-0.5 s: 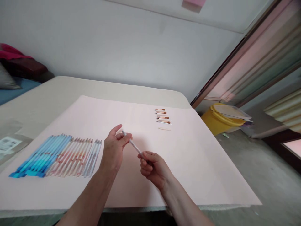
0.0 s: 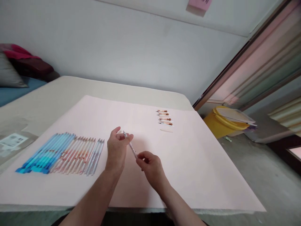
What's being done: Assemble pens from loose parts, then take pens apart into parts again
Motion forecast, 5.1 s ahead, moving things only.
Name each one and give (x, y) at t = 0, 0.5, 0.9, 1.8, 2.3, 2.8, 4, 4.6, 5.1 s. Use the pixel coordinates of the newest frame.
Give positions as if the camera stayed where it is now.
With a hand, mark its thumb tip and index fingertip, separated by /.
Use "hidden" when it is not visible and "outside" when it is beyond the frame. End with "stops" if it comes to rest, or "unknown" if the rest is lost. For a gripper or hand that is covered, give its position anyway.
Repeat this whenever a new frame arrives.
grey-white pen: (132, 149) (110, 159) (105, 159) (102, 159) stops
pale peach pen front barrel: (166, 131) (166, 131) (166, 131) (166, 131) (166, 131) (166, 131) (138, 145) (139, 142) (137, 141)
white pen refill: hidden hidden hidden hidden hidden (166, 124) (166, 124) (166, 124) (158, 128)
left hand: (131, 133)/(120, 125) (158, 169)/(165, 166) (154, 171)/(158, 172) (157, 170)/(160, 167) (154, 167)/(159, 168) (147, 149)/(148, 146) (142, 144)/(142, 143) (138, 140)/(138, 138) (137, 139)/(136, 138)
right hand: (138, 160)/(137, 161) (107, 168)/(108, 167) (104, 167)/(104, 166) (102, 168)/(99, 165) (101, 168)/(97, 164) unknown

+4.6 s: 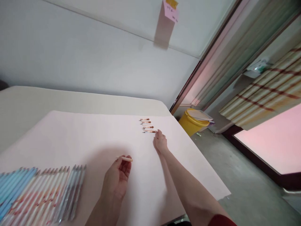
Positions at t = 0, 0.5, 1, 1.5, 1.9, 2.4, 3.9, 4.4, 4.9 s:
pale peach pen front barrel: (125, 158) (122, 158) (114, 154) (112, 155) (115, 154) (125, 157) (119, 155) (114, 154) (115, 154)
white pen refill: (150, 132) (143, 139) (133, 157) (136, 159) (133, 159) (136, 163) (127, 158) (122, 155) (123, 156)
left hand: (123, 158)/(123, 156) (123, 158)/(122, 156) (114, 155)/(113, 154) (113, 156)/(113, 155) (116, 154)/(115, 155) (126, 156)/(129, 159) (118, 155)/(118, 155) (114, 154)/(114, 154) (115, 153)/(114, 153)
right hand: (157, 137)/(158, 131) (150, 143)/(148, 144) (145, 157)/(145, 162) (148, 161)/(147, 166) (144, 161)/(144, 165) (137, 162)/(139, 162) (153, 141)/(151, 142) (153, 133)/(150, 131) (149, 133)/(149, 132)

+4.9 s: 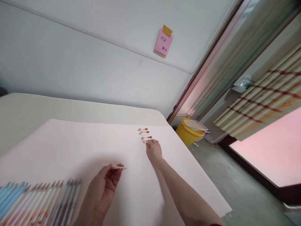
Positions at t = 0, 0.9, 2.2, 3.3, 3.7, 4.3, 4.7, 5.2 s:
pale peach pen front barrel: (113, 166) (111, 167) (110, 166) (109, 166) (109, 165) (110, 166) (106, 163) (113, 166)
peach pen rear barrel with brown topper: (148, 143) (147, 147) hidden hidden hidden (148, 151) (133, 173) (134, 175)
left hand: (114, 166)/(113, 165) (112, 165)/(113, 167) (111, 165)/(112, 166) (111, 164)/(111, 166) (111, 164)/(110, 166) (112, 164)/(111, 166) (110, 161)/(108, 163) (117, 164)/(116, 165)
right hand: (148, 144)/(147, 143) (149, 147)/(147, 149) (144, 142)/(146, 144) (145, 147)/(145, 150) (147, 148)/(146, 148) (148, 152)/(149, 155) (135, 173)/(133, 175) (138, 177)/(135, 178)

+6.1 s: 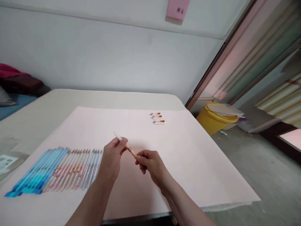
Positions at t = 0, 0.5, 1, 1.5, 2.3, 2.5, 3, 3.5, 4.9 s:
peach pen rear barrel with brown topper: (134, 155) (136, 152) (132, 153) (133, 154) (133, 161) (132, 157) (132, 155) stops
left hand: (126, 139)/(127, 142) (128, 140)/(128, 139) (126, 138)/(127, 143) (122, 137)/(121, 136) (122, 138)/(118, 130) (121, 138)/(116, 131) (123, 138)/(122, 138) (127, 140)/(127, 145) (132, 144)/(132, 147)
right hand: (138, 157)/(137, 160) (136, 155)/(136, 157) (136, 156)/(135, 163) (135, 157)/(135, 164) (134, 157)/(132, 166) (133, 158)/(134, 163) (133, 159)/(132, 166) (134, 157)/(134, 165) (137, 154)/(135, 163)

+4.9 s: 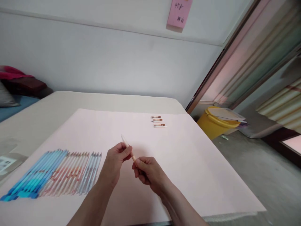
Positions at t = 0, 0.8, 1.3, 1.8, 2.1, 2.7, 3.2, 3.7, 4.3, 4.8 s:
pale peach pen front barrel: (126, 144) (119, 144) (125, 144) (122, 146) (123, 145) (126, 147) (126, 149) (124, 152) (125, 149) (127, 149)
peach pen rear barrel with brown topper: (134, 159) (135, 154) (137, 155) (136, 157) (134, 157) (135, 158) (134, 159) (130, 168) (131, 163) (133, 170)
left hand: (132, 148)/(132, 151) (125, 143)/(125, 146) (131, 146)/(132, 144) (128, 145)/(129, 147) (129, 146)/(131, 148) (133, 149)/(133, 152) (121, 143)/(122, 141) (120, 143)/(120, 142) (121, 142)/(123, 140) (128, 146)/(131, 145)
right hand: (137, 158)/(134, 168) (140, 161)/(140, 155) (139, 158)/(138, 159) (138, 161)/(137, 158) (138, 161)/(136, 161) (134, 161)/(133, 161) (136, 161)/(134, 165) (129, 168)/(128, 178) (131, 164)/(130, 174) (132, 163)/(131, 175)

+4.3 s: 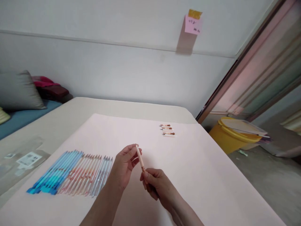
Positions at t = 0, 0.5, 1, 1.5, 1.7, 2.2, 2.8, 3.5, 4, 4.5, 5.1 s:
pale peach pen front barrel: (139, 154) (140, 155) (139, 151) (133, 148) (133, 148) (140, 157) (113, 168) stops
peach pen rear barrel with brown topper: (143, 170) (147, 177) (148, 172) (144, 165) (142, 167) (141, 182) (104, 189) (97, 192) (99, 195) (102, 194) (108, 183)
left hand: (135, 148)/(137, 146) (141, 152)/(143, 152) (144, 154)/(145, 156) (136, 149)/(138, 148) (136, 149)/(137, 148) (143, 157)/(142, 153) (167, 198)/(171, 195) (173, 211)/(172, 201) (179, 213)/(177, 207) (178, 215)/(179, 210) (160, 186)/(166, 186)
right hand: (144, 170)/(143, 181) (145, 170)/(143, 182) (150, 164)/(145, 175) (149, 173)/(147, 170) (148, 177)/(146, 171) (144, 177)/(146, 174) (113, 184)/(113, 180) (109, 185)/(108, 183) (110, 187)/(108, 186) (110, 189)/(107, 186) (122, 178)/(123, 175)

